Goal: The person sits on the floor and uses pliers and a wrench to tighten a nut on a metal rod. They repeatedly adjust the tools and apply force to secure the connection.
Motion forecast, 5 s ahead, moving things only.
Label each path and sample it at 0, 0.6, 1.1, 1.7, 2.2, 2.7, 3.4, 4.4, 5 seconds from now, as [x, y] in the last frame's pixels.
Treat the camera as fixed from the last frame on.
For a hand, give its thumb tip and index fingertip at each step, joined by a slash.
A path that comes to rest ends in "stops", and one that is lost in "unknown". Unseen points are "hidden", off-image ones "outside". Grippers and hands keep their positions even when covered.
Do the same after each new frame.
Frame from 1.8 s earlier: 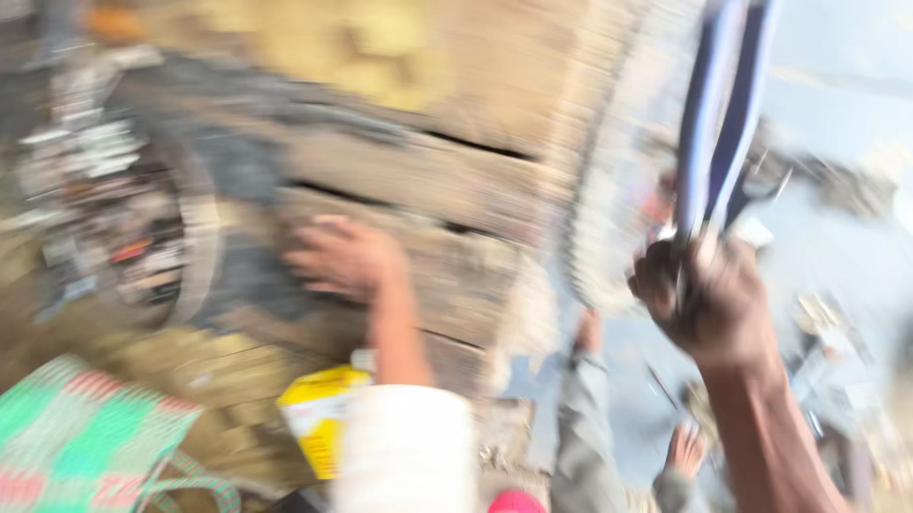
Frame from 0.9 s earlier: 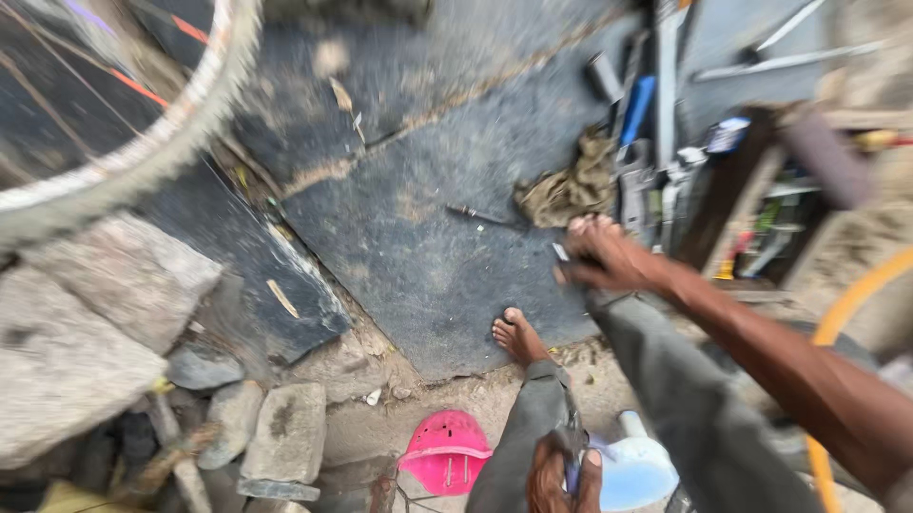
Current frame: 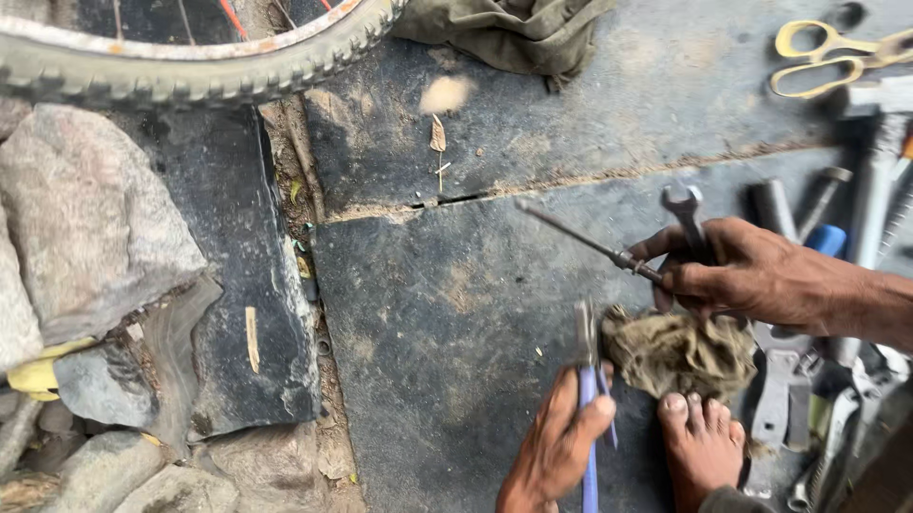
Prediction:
purple-handled pliers: [589, 388] [641, 422] [627, 409] [604, 399] [609, 399] [604, 397] [581, 404] stops
small open-ended wrench: [693, 232] [780, 304] [706, 311] [693, 302] [692, 310] [716, 321] [685, 356] [668, 366] [653, 373]
metal axle rod with nuts: [599, 247] [639, 321] [611, 316] [584, 317] [586, 315] [583, 312] [570, 326] [567, 323] [574, 323]
left hand: [604, 398]/[606, 371] [668, 447]/[639, 442] [634, 436]/[615, 418] [612, 421]/[598, 421] [618, 422]/[605, 422] [624, 421]/[605, 410] [595, 410]/[616, 418] [605, 419]/[614, 422] [617, 421]/[622, 432]
right hand: [672, 281]/[660, 273] [705, 358]/[698, 349] [683, 333]/[681, 349] [651, 341]/[639, 310] [654, 364]/[652, 323] [673, 354]/[692, 363] [677, 356]/[677, 355] [667, 375]/[676, 376] [662, 376]/[641, 334]

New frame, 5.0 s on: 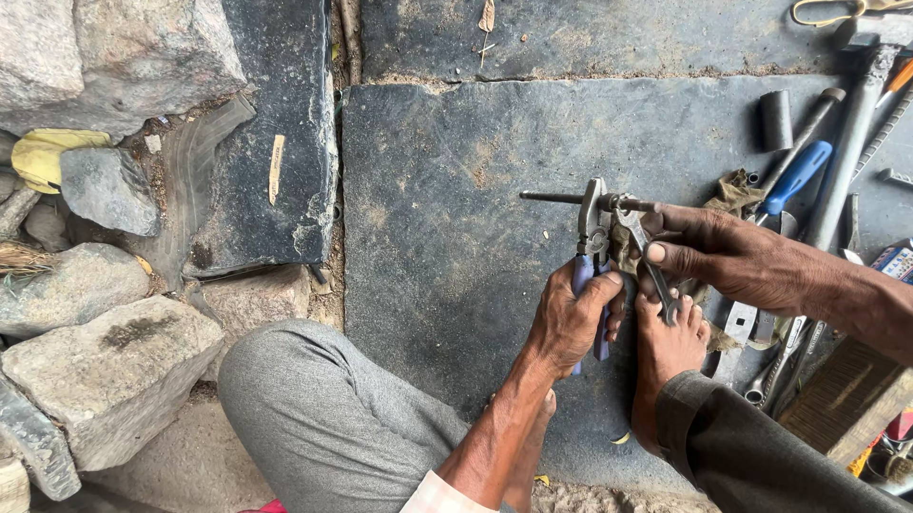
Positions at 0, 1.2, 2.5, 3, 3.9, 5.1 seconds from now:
small open-ended wrench: [649, 261] [669, 256] hidden hidden [654, 274] [694, 100]
metal axle rod with nuts: [589, 200] [602, 207] [599, 214] [581, 209] [598, 212] [573, 213]
left hand: [619, 276]/[620, 293] [627, 282]/[623, 299] [623, 293]/[602, 311] [611, 284]/[595, 294] [633, 288]/[626, 299] [609, 287]/[587, 293]
right hand: [660, 255]/[642, 232] [671, 255]/[671, 266] [674, 231]/[668, 241] [678, 215]/[672, 226] [652, 253]/[637, 263] [642, 225]/[617, 207]

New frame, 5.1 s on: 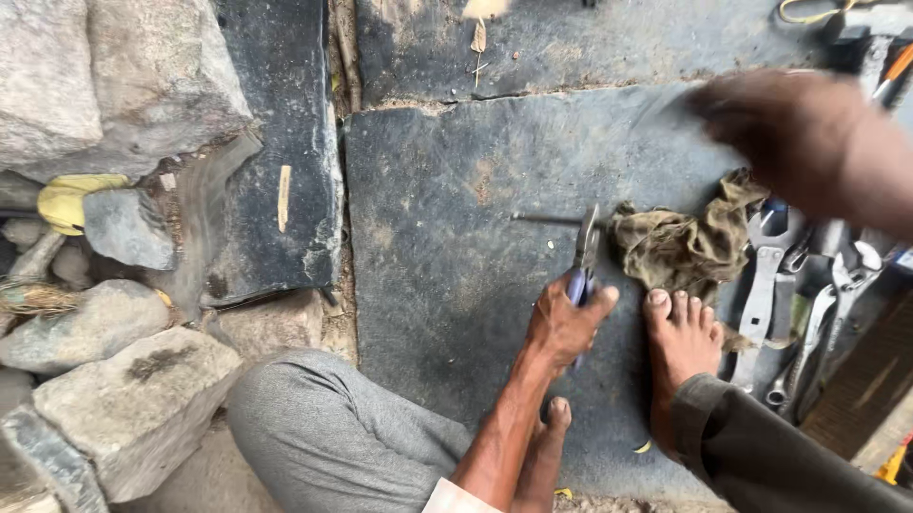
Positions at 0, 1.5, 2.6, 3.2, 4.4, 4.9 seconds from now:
small open-ended wrench: [685, 105] [650, 272] [644, 271] [639, 262] [616, 249] [673, 276]
metal axle rod with nuts: [576, 221] [591, 216] [580, 217] [583, 216] [560, 241] [587, 214]
left hand: [617, 292]/[596, 299] [638, 294]/[631, 299] [631, 291]/[620, 298] [633, 292]/[622, 297] [613, 298]/[596, 298] [632, 286]/[617, 294]
right hand: [644, 231]/[618, 214] [641, 314]/[642, 266] [649, 278]/[647, 280] [650, 274]/[644, 277] [653, 301]/[635, 289] [680, 283]/[678, 293]

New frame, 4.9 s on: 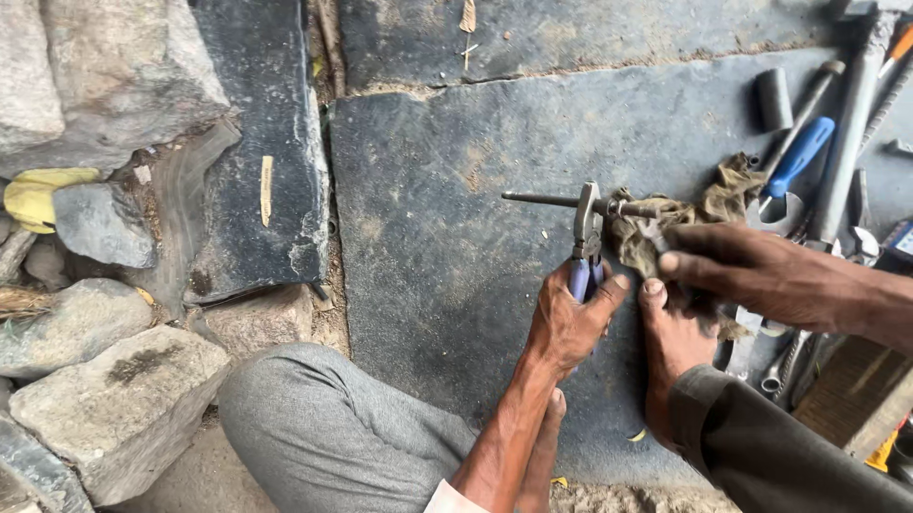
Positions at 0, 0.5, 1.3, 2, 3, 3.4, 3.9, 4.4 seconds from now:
small open-ended wrench: [668, 266] [650, 256] [668, 170] [637, 266] [682, 199] [667, 261] [658, 254] [651, 256]
right hand: [675, 274]/[672, 283] [646, 261]/[651, 276] [685, 204]/[689, 204] [631, 262]/[641, 280] [651, 301]/[653, 263] [668, 258]/[674, 283] [648, 258]/[657, 273] [651, 254]/[643, 266]

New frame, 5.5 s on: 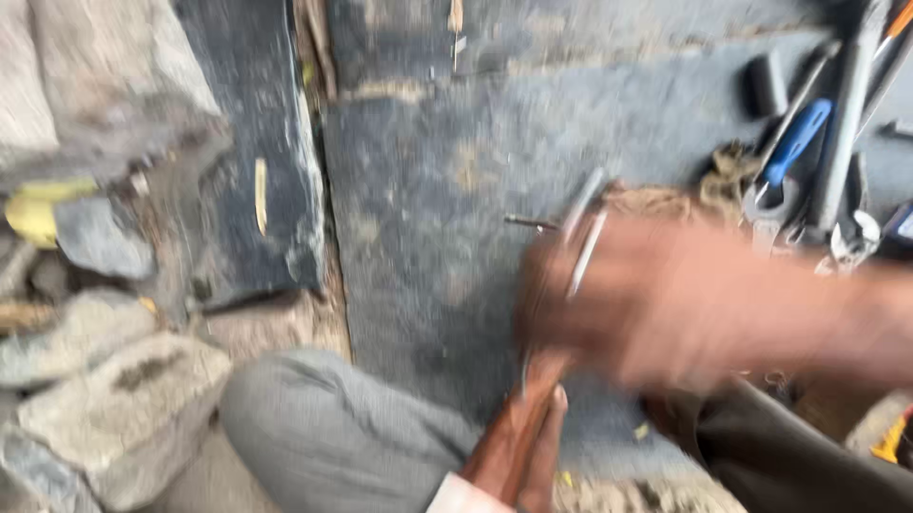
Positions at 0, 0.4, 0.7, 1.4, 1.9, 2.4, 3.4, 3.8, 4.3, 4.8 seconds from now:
purple-handled pliers: [579, 211] [581, 259] [583, 260] [583, 260] [581, 256] stops
small open-ended wrench: [586, 254] [669, 253] [650, 260] [646, 255] [519, 239] [659, 240] [620, 252] stops
metal axle rod with nuts: [549, 225] [574, 203] [578, 205] [578, 204] [575, 200] [572, 197] [566, 198] [565, 198] [563, 199] [571, 198]
left hand: [608, 291]/[592, 287] [616, 281]/[599, 286] [619, 284]/[607, 287] [622, 284]/[610, 292] [624, 291]/[603, 296] [623, 273]/[611, 275] [617, 270]/[613, 284] [615, 273]/[614, 284] [612, 277]/[612, 282] [618, 278]/[611, 292]
right hand: [626, 300]/[630, 260] [655, 254]/[665, 266] [642, 257]/[656, 245] [636, 262]/[644, 278] [655, 318]/[657, 273] [654, 246]/[672, 278] [611, 246]/[606, 284] [611, 243]/[608, 285] [610, 244]/[611, 288] [627, 256]/[627, 280]

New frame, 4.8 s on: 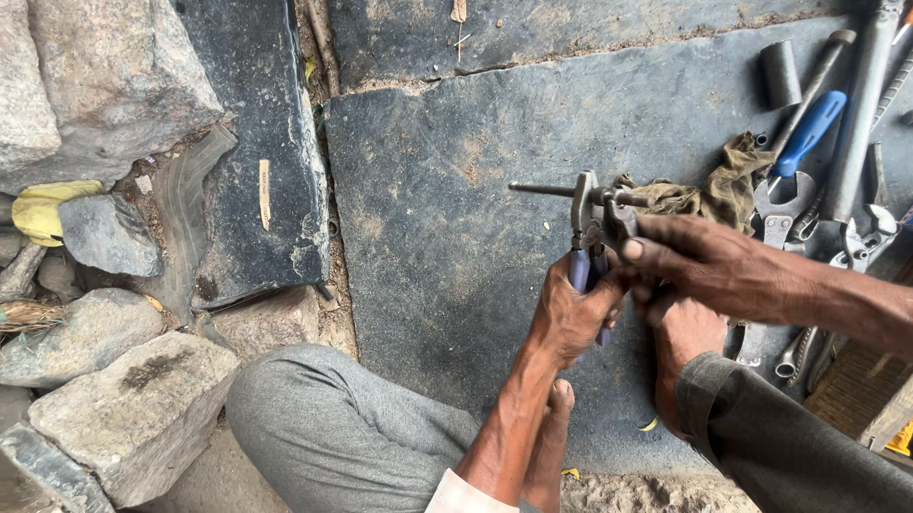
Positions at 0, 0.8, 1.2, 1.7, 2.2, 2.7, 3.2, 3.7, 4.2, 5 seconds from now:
purple-handled pliers: [585, 251] [551, 229] [545, 188] [561, 205] [566, 205] [557, 194] [555, 212] [573, 229] stops
small open-ended wrench: [626, 244] [659, 197] [680, 151] [661, 169] [666, 168] [608, 178] [652, 176] [692, 175] [729, 173] [719, 168]
metal axle rod with nuts: [579, 194] [534, 179] [529, 134] [547, 160] [555, 158] [530, 140] [545, 165] [590, 187] [605, 191] [605, 193]
left hand: [626, 273]/[619, 288] [554, 238]/[533, 236] [551, 201]/[534, 199] [561, 221]/[539, 207] [572, 224]/[542, 203] [568, 196]/[556, 200] [560, 225]/[544, 215] [572, 247]/[550, 212] [578, 248]/[562, 216] [582, 248]/[563, 214]
right hand: [635, 251]/[634, 275] [689, 220]/[698, 205] [703, 171]/[701, 163] [685, 182]/[681, 164] [699, 180]/[695, 164] [613, 207]/[605, 162] unknown

